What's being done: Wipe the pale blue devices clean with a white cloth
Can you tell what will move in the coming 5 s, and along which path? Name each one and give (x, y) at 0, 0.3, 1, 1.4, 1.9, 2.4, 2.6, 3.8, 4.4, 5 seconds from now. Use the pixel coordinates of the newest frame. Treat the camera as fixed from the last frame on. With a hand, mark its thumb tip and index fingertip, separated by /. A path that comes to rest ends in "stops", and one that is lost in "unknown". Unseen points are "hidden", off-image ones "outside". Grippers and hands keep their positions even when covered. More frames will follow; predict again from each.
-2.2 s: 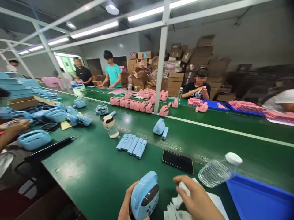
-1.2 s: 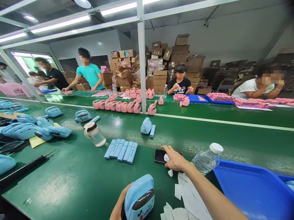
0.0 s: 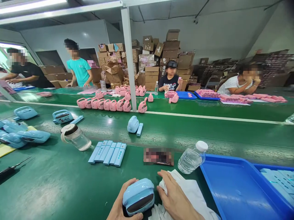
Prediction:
small white wiping cloth: (163, 185) (164, 183) (165, 189) (173, 200) (171, 198) (171, 185) (169, 188) (134, 208) (148, 190) (150, 185)
right hand: (161, 185)/(158, 173) (162, 181)/(161, 167) (162, 190)/(157, 177) (166, 194)/(163, 196) (164, 191)/(161, 190) (172, 183)/(175, 176) (167, 184)/(169, 180) (142, 204)/(133, 201) (146, 192)/(142, 190) (146, 188)/(142, 186)

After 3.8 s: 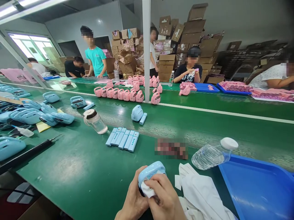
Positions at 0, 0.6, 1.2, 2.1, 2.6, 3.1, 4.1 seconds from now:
pale blue device with handle: (152, 177) (151, 178) (151, 177) (158, 180) (165, 188) (167, 178) (156, 194)
small white wiping cloth: (148, 189) (162, 177) (164, 173) (179, 179) (189, 186) (194, 184) hidden
left hand: (157, 192)/(148, 170) (158, 191)/(148, 169) (158, 191)/(148, 168) (162, 201)/(151, 165) (168, 216)/(157, 175) (157, 186)/(144, 163) (135, 193)/(154, 170)
right hand: (155, 187)/(147, 184) (159, 178)/(156, 175) (160, 175)/(156, 172) (170, 181)/(166, 166) (179, 197)/(171, 168) (168, 185)/(178, 166) (174, 165)/(161, 165)

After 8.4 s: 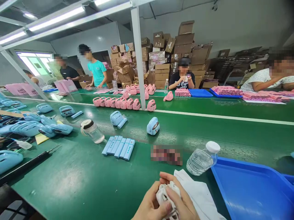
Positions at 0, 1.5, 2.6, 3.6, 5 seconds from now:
small white wiping cloth: (167, 197) (155, 184) (152, 187) (163, 179) hidden
left hand: (167, 201)/(171, 188) (152, 181)/(151, 166) (148, 176)/(154, 172) (151, 178)/(144, 166) unknown

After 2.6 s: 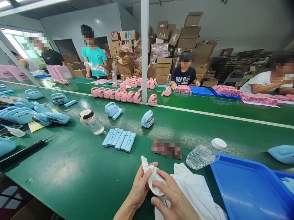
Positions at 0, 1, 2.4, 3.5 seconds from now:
small white wiping cloth: (153, 178) (165, 171) hidden (154, 171)
clear plastic bottle with white cap: (204, 155) (204, 155) (204, 156) (185, 169)
left hand: (150, 168)/(155, 164) (152, 170)/(145, 158) unknown
right hand: (157, 195)/(150, 185) (169, 170)/(171, 166) (200, 159)/(214, 150) (192, 172)/(175, 157)

